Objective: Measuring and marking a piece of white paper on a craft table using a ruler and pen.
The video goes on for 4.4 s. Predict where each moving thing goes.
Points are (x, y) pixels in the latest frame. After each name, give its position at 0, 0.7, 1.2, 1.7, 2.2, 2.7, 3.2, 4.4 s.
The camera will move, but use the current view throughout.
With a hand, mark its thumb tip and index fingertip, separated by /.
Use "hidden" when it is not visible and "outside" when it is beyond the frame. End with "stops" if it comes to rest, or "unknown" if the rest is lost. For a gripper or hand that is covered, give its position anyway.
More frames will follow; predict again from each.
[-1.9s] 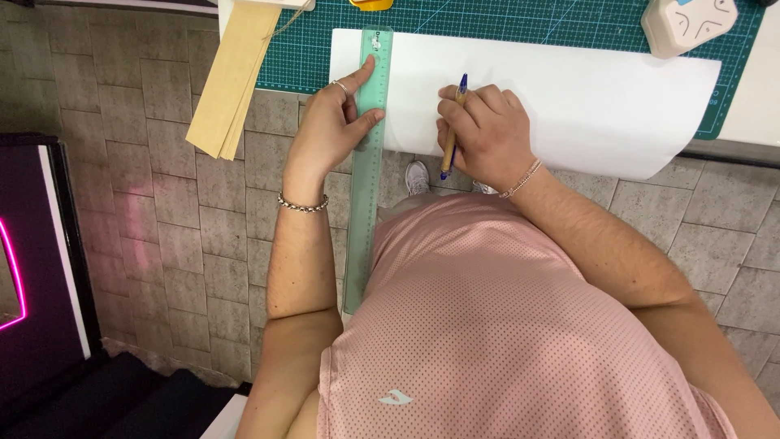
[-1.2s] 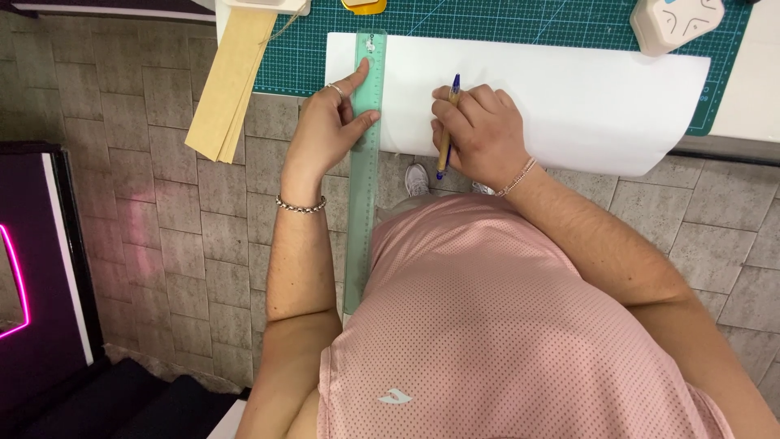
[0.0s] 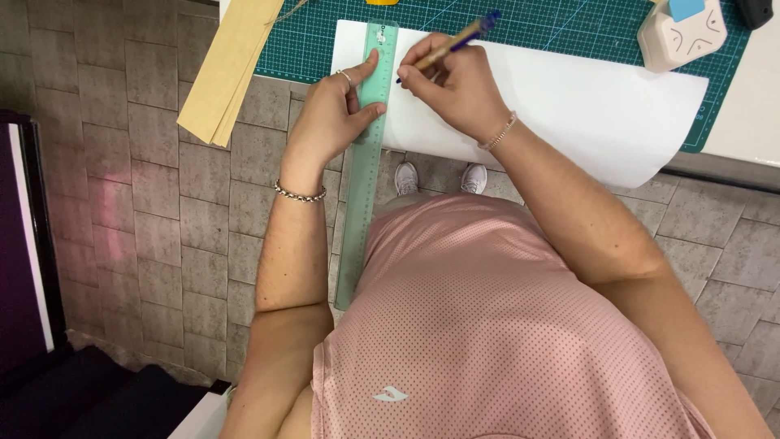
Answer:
green transparent ruler: (362, 165) (362, 163) (362, 162) (369, 168) (396, 171) stops
tan and blue pen: (447, 48) (429, 50) (432, 49) (540, 34) (538, 35) (535, 38) (537, 33) (470, 57)
left hand: (381, 111)/(376, 52) (381, 111)/(377, 52) (381, 111)/(376, 53) (390, 113)/(385, 53) (413, 116)/(409, 58) stops
right hand: (400, 69)/(403, 70) (388, 71)/(401, 68) (391, 68)/(402, 67) (486, 52)/(498, 57) (484, 55)/(497, 60) (485, 60)/(498, 63) (483, 58)/(494, 61) (427, 79)/(439, 76)

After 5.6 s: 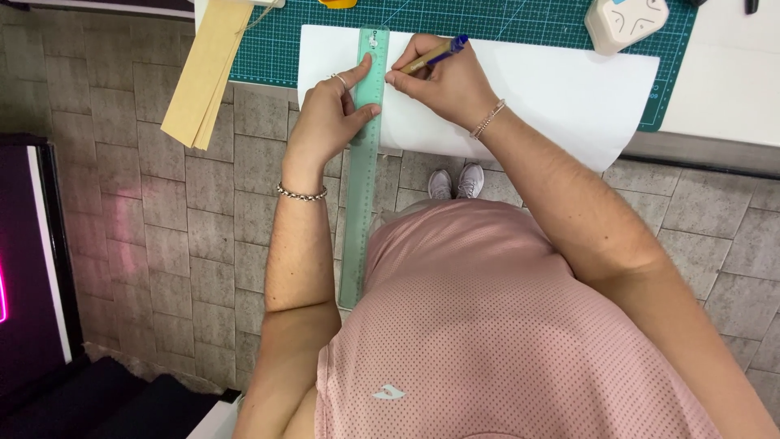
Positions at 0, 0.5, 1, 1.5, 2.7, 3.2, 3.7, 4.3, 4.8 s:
green transparent ruler: (362, 167) (361, 168) (361, 168) (361, 169) (395, 173) stops
tan and blue pen: (428, 59) (423, 59) (423, 57) (421, 55) (523, 34) (519, 34) (520, 35) (483, 51) (468, 58)
left hand: (376, 112)/(369, 57) (376, 112)/(368, 58) (377, 112)/(368, 58) (376, 112)/(368, 58) (412, 116)/(404, 63) stops
right hand: (387, 76)/(400, 76) (386, 78)/(398, 79) (385, 78)/(398, 78) (385, 73)/(397, 74) (469, 54)/(484, 56) (469, 54)/(484, 54) (468, 54)/(483, 55) (438, 70)/(453, 71) (426, 80)/(440, 79)

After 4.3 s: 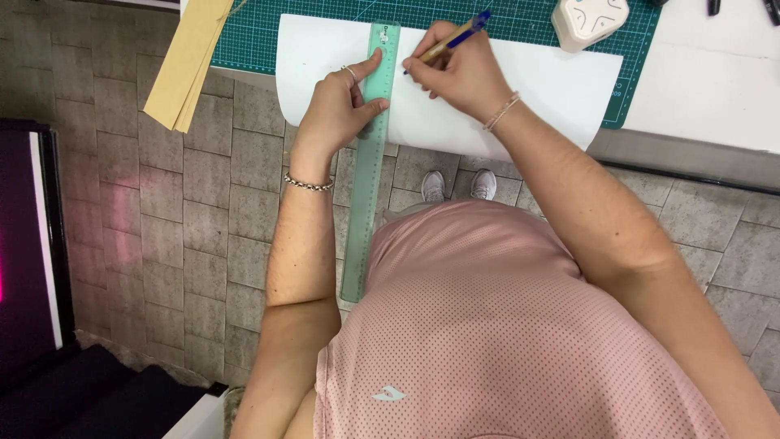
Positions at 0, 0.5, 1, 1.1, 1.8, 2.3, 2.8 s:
green transparent ruler: (368, 161) (369, 161) (368, 160) (368, 161) (376, 164) (398, 169) (405, 169)
tan and blue pen: (447, 43) (433, 50) (431, 53) (432, 53) (540, 42) stops
left hand: (385, 105)/(379, 52) (385, 106)/(379, 53) (385, 106)/(379, 53) (386, 106)/(379, 53) (393, 106)/(387, 52) (417, 110)/(412, 56) (422, 109)/(417, 57)
right hand: (404, 60)/(419, 61) (394, 70)/(407, 69) (394, 72)/(407, 71) (395, 71)/(406, 71) (484, 57)/(498, 59) stops

